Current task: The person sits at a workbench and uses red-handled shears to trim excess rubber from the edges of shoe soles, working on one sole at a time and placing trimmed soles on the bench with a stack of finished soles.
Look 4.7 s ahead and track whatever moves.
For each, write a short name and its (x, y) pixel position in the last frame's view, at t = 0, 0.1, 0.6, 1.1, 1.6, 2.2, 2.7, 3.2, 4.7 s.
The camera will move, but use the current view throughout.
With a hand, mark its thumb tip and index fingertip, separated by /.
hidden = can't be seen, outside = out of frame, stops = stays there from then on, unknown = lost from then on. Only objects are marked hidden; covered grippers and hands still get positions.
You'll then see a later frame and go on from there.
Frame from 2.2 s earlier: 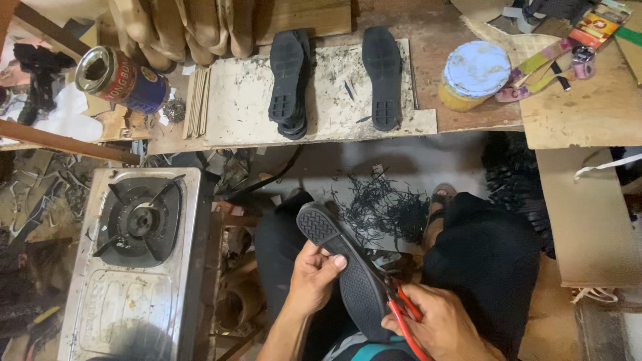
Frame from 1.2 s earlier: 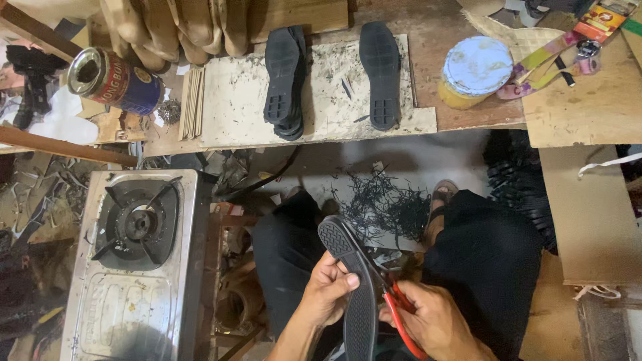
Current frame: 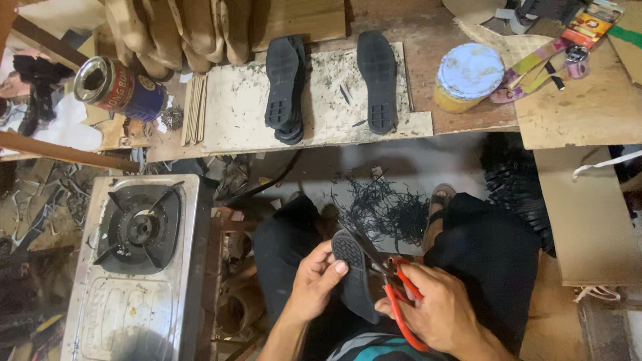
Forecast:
red-handled shears: (388, 274) (394, 277) (421, 300) (409, 272) (400, 264) (408, 283) (446, 268) (435, 268) (426, 271)
black rubber sole: (354, 275) (350, 275) (337, 279) (329, 273) (346, 285) (344, 274) (324, 168) (366, 84) (374, 74)
left hand: (344, 264)/(350, 244) (341, 267)/(349, 246) (333, 279)/(341, 255) (303, 233)/(342, 220) (321, 240)/(367, 265) (324, 234)/(364, 248) (347, 186)/(324, 147) (388, 117)/(373, 103) (391, 119)/(388, 100)
right hand: (375, 305)/(395, 279) (384, 311)/(398, 280) (420, 340)/(424, 302) (404, 299)/(419, 267) (399, 290)/(414, 266) (404, 312)/(407, 295) (434, 284)/(449, 269) (424, 286)/(429, 258) (423, 287)/(432, 263)

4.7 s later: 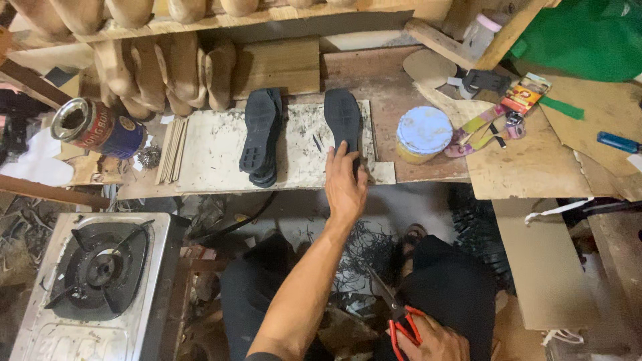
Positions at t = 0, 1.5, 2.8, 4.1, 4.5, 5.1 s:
red-handled shears: (397, 314) (401, 309) (378, 340) (380, 351) (385, 345) (408, 330)
black rubber sole: (258, 130) (298, 212) (296, 265) (319, 284) (330, 287) (340, 290)
left hand: (360, 165)/(357, 148) (314, 255)/(321, 232) (312, 294)/(313, 271) (325, 293)/(325, 272) (335, 294)/(334, 269) (345, 299)/(344, 272)
right hand: (394, 331)/(403, 305) (393, 325)/(396, 304) outside/(375, 333) outside/(366, 342) (365, 346)/(363, 340) (389, 348)/(384, 344)

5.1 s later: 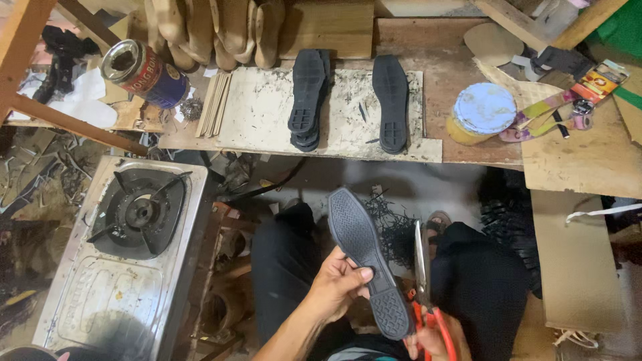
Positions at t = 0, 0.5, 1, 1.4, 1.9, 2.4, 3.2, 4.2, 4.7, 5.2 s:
red-handled shears: (425, 309) (394, 289) (386, 289) (384, 290) (386, 293) (389, 296) (394, 297) (407, 319) (401, 289) (406, 275)
black rubber sole: (367, 261) (347, 259) (356, 272) (355, 274) (353, 278) (353, 283) (342, 272) (336, 290) (375, 300) (356, 262)
left hand: (370, 270)/(371, 245) (343, 253)/(343, 227) (352, 268)/(352, 243) (352, 269)/(354, 243) (349, 274)/(352, 247) (348, 279)/(353, 252) (333, 269)/(341, 258) (335, 289)/(344, 283) (371, 306)/(381, 288) (356, 284)/(368, 264)
right hand: (405, 323)/(399, 319) (383, 315)/(399, 289) (372, 318)/(390, 287) (370, 319)/(387, 293) (373, 322)/(390, 299) (379, 324)/(394, 298) (385, 330)/(396, 302) outside/(410, 320) (388, 317)/(394, 304) (385, 302)/(393, 301)

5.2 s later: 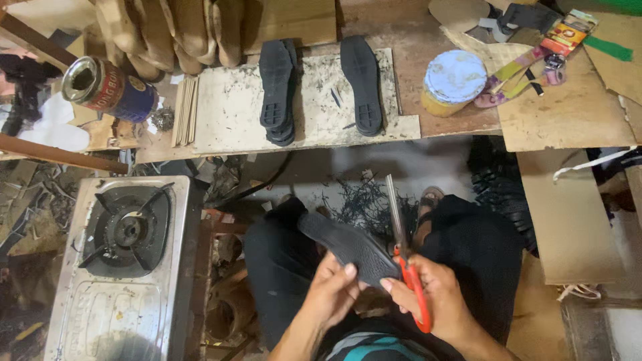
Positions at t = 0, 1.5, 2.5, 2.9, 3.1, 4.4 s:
red-handled shears: (402, 255) (393, 293) (394, 296) (392, 294) (393, 294) (398, 297)
black rubber sole: (351, 249) (299, 239) (297, 239) (303, 244) (309, 247) (318, 251)
left hand: (353, 270)/(363, 249) (314, 254)/(311, 236) (314, 255)/(310, 237) (320, 263)/(317, 244) (326, 266)/(323, 246) (324, 257)/(320, 233)
right hand: (385, 283)/(393, 282) (388, 327)/(390, 282) (390, 329)/(393, 288) (387, 325)/(389, 285) (385, 324)/(392, 286) (391, 330)/(399, 298)

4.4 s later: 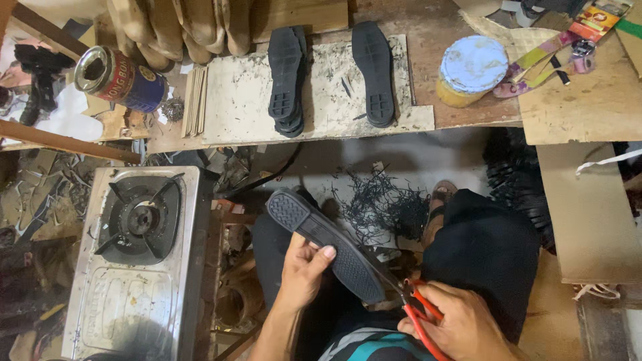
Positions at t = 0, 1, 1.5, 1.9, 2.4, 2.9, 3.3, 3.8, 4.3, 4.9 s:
red-handled shears: (406, 292) (402, 294) (401, 291) (396, 294) (397, 299) (392, 288) (405, 287) (382, 267) (405, 285) (410, 287)
black rubber sole: (326, 244) (333, 252) (334, 256) (348, 264) (345, 272) (360, 284) (338, 247) (360, 272) (340, 268) (348, 274)
left hand: (332, 250)/(328, 226) (339, 260)/(337, 238) (328, 245)/(325, 224) (342, 255)/(339, 233) (342, 256)/(343, 231) (359, 275)/(362, 245) (320, 238)/(327, 225) (347, 261)/(351, 240) (335, 265)/(343, 246) (344, 274)/(356, 258)
right hand: (398, 325)/(407, 292) (397, 326)/(406, 297) (398, 326)/(409, 308) (393, 329)/(398, 297) (393, 333)/(397, 302) (390, 309)/(393, 293) (402, 319)/(412, 308) (369, 300)/(388, 263) (404, 326)/(407, 281) (402, 329)/(412, 280)

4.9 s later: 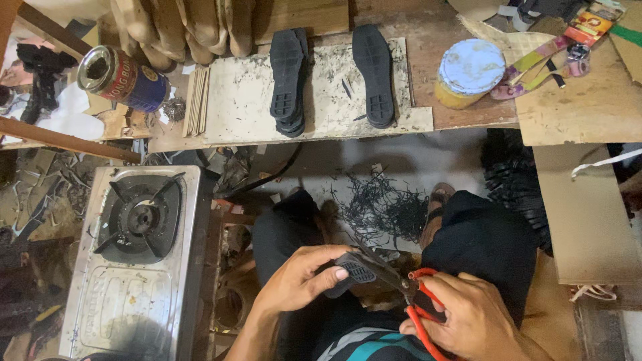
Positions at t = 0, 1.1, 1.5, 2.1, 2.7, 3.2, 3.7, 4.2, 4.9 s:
red-handled shears: (409, 287) (430, 281) (406, 263) (404, 261) (433, 262) stops
black rubber sole: (348, 273) (324, 244) (343, 269) (352, 276) (346, 69) (372, 70) (374, 69) (377, 76) (377, 76)
black rubber sole: (286, 75) (286, 75) (286, 75) (286, 75) (286, 75) (286, 75) (286, 75) (286, 75) (356, 184)
left hand: (345, 273)/(356, 257) (313, 258)/(341, 216) (315, 233)/(356, 234) (325, 240)/(366, 252) (354, 105)/(315, 93) (392, 111)/(376, 96) (395, 114)/(382, 95) (323, 96)/(304, 79) (364, 228)/(364, 199)
right hand: (402, 328)/(411, 280) (428, 312)/(435, 273) (399, 292)/(418, 260) (403, 289)/(417, 261) (427, 281)/(444, 261) (425, 278)/(440, 250) (424, 274)/(440, 251) (427, 277)/(443, 249) (423, 279)/(430, 279)

